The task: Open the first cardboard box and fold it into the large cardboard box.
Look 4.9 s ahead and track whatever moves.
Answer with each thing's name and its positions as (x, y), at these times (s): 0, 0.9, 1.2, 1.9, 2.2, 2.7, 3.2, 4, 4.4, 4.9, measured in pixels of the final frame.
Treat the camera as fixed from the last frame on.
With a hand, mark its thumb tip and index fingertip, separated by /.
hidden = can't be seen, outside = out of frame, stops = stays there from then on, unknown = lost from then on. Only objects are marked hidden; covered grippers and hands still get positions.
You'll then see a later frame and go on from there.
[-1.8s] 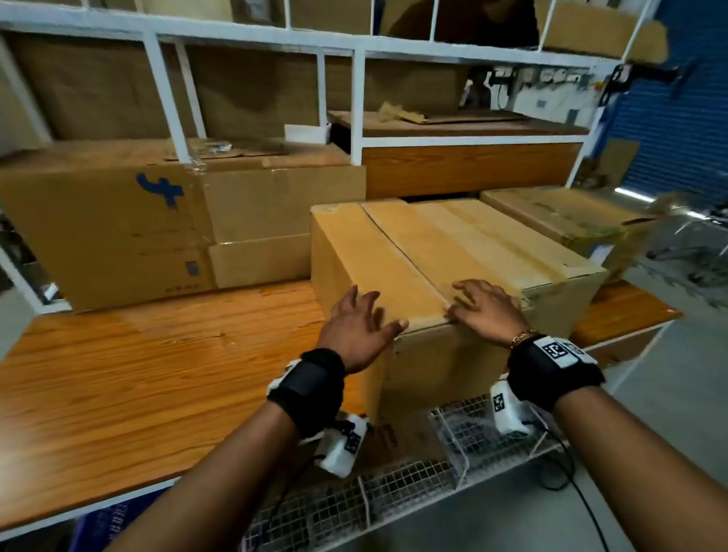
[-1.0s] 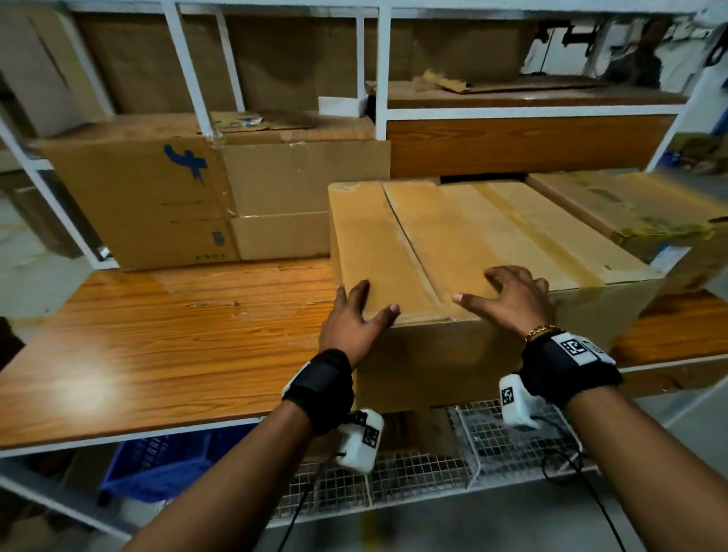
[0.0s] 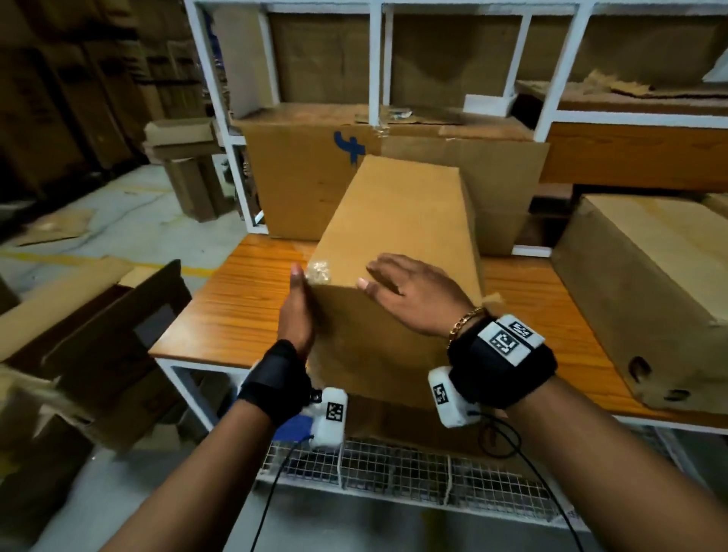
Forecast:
large plain cardboard box: (392, 279) (308, 278) (298, 292) (292, 288) (276, 289) (281, 295) (281, 295) (273, 292) (272, 301) (279, 298)
left hand: (300, 261)/(318, 269) (189, 309)/(220, 313) (246, 294)/(225, 273) (226, 283)/(214, 261) (208, 305)/(221, 260) (182, 308)/(117, 263) (215, 307)/(221, 298) (141, 268)/(198, 270) (217, 341)/(224, 314) (227, 356)/(209, 345)
right hand: (364, 280)/(368, 261) (235, 310)/(240, 265) (266, 303)/(295, 287) (241, 280)/(255, 279) (206, 308)/(196, 289) (290, 302)/(315, 297) (291, 322)/(320, 326) (300, 232)/(330, 234) (317, 354)/(327, 326) (325, 353)/(340, 331)

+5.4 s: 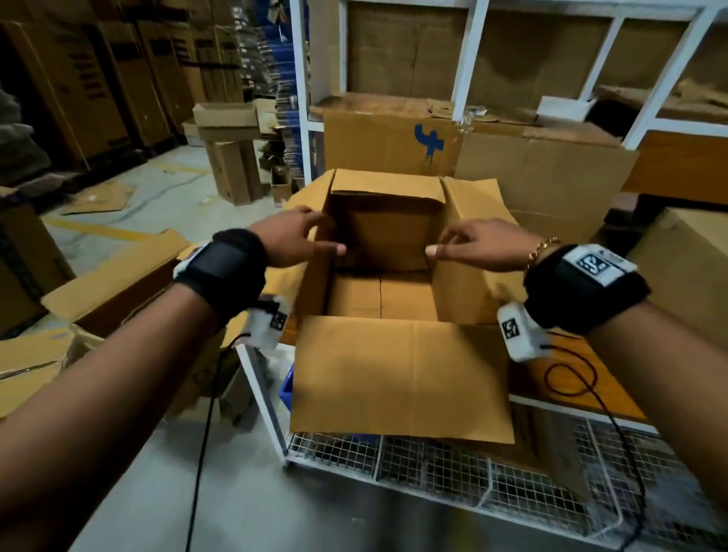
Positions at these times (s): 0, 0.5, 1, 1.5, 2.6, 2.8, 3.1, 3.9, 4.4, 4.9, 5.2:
large plain cardboard box: (384, 290) (388, 302) (383, 308) (375, 307) (372, 297) (368, 301) (365, 307) (367, 302) (371, 290) stops
left hand: (345, 247)/(330, 222) (387, 210)/(369, 183) (374, 215)/(358, 189) (354, 230)/(332, 208) (334, 234)/(329, 216) (309, 238)/(315, 229) (331, 230)/(328, 197) (345, 231)/(326, 199) (325, 246)/(312, 233) (282, 268)/(281, 270) (337, 253)/(326, 226)
right hand: (426, 249)/(440, 247) (382, 215)/(401, 196) (384, 202)/(398, 182) (382, 182)/(391, 155) (396, 187)/(404, 156) (396, 185)/(405, 151) (383, 182)/(391, 149) (379, 181)/(394, 155) (447, 231)/(446, 221) (454, 281)/(452, 251) (455, 274)/(463, 238)

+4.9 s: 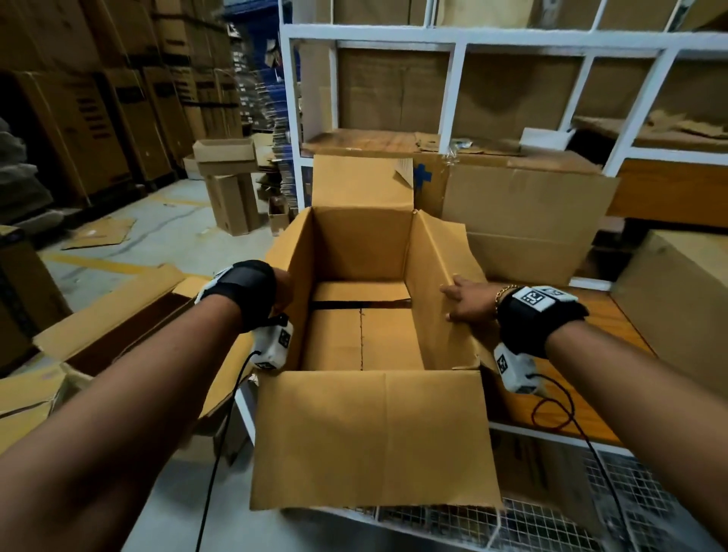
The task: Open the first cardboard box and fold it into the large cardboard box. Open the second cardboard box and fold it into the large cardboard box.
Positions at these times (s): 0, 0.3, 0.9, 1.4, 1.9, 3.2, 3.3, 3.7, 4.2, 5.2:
large plain cardboard box: (364, 324) (368, 323) (407, 308) stops
medium cardboard box with brown tape: (680, 302) (680, 302) (680, 302) outside outside outside outside outside outside outside
left hand: (273, 304)/(272, 305) (326, 289)/(316, 261) (666, 281)/(632, 260) outside outside outside outside (674, 348)/(685, 360) outside/(674, 322) (703, 383)/(666, 355)
right hand: (444, 311)/(441, 281) (445, 305)/(452, 268) (686, 313)/(699, 280) outside outside outside outside outside outside outside

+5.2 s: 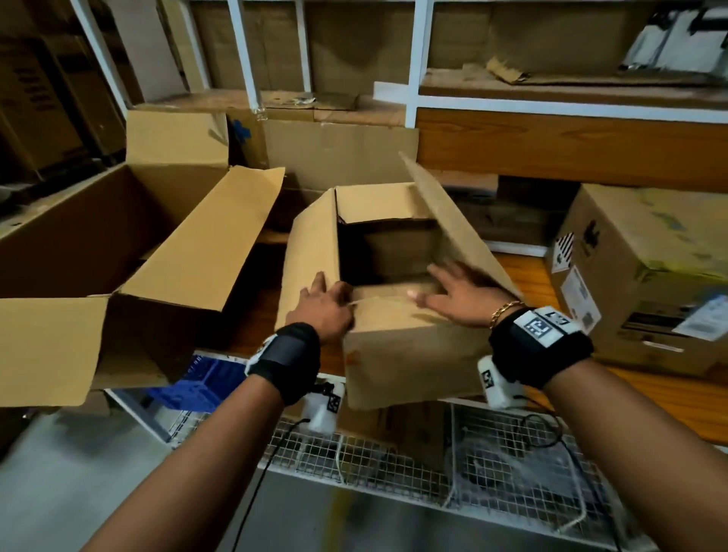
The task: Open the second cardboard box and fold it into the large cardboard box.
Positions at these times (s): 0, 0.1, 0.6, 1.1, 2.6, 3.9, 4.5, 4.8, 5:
medium cardboard box with brown tape: (398, 285) (407, 288) (400, 287) (391, 287) (412, 292) (404, 297) (390, 286) stops
left hand: (352, 310)/(348, 289) (339, 304)/(338, 280) (337, 293)/(337, 276) (331, 278)/(319, 254) (349, 288)/(346, 260) (360, 248)/(350, 239) (338, 254)/(335, 246) (338, 250)/(336, 242) (337, 252)/(339, 236)
right hand: (412, 296)/(430, 268) (449, 288)/(467, 254) (462, 296)/(465, 263) (397, 267)/(413, 281) (440, 357)/(449, 325) (379, 258)/(396, 233) (399, 205)/(411, 167) (400, 198)/(410, 169) (402, 199)/(413, 178)

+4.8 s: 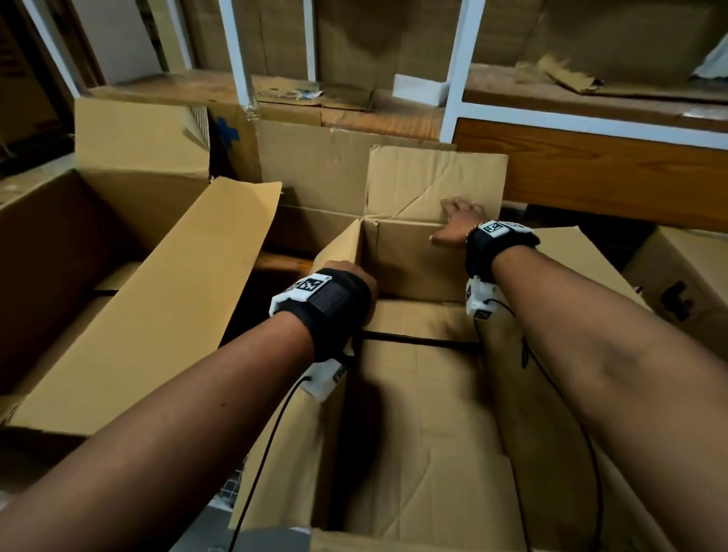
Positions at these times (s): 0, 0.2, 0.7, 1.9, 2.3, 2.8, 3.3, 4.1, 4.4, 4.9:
medium cardboard box with brown tape: (415, 364) (418, 368) (442, 423) (463, 459) (469, 507) outside outside outside outside outside
left hand: (353, 322)/(350, 306) (352, 327)/(353, 296) (355, 408)/(333, 366) (370, 538)/(330, 448) (309, 542)/(257, 400) outside unknown
right hand: (432, 238)/(445, 199) (437, 243)/(450, 211) (519, 367)/(530, 349) outside/(611, 479) outside/(691, 461) outside/(621, 408) outside/(15, 162) outside outside outside

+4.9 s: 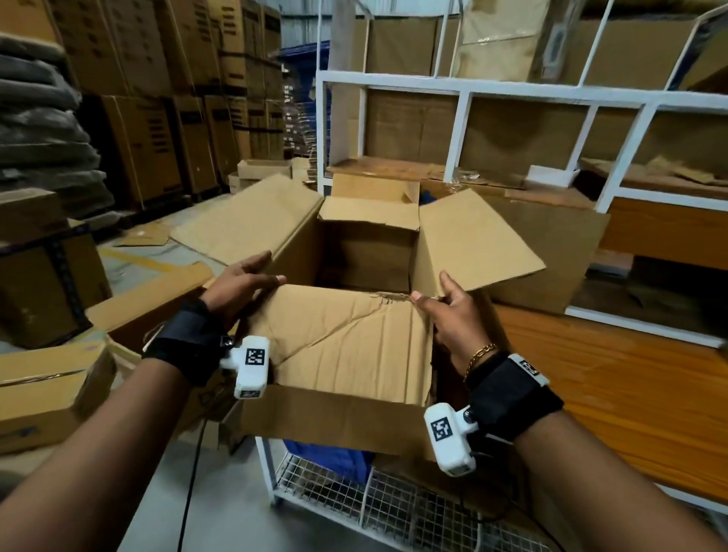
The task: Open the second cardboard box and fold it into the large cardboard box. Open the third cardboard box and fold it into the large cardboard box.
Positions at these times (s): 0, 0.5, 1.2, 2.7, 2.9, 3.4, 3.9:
medium cardboard box with brown tape: (358, 290) (362, 317) (364, 313) (367, 286) (369, 297) stops
left hand: (283, 279)/(271, 253) (260, 268)/(217, 247) (362, 222)/(346, 213) (375, 224)/(361, 214) (387, 217)/(371, 203) (538, 240)/(513, 218) outside
right hand: (412, 290)/(443, 270) (470, 287)/(495, 268) (356, 253)/(370, 232) (385, 214)/(390, 192) (394, 213)/(401, 183) (546, 264)/(555, 224) outside

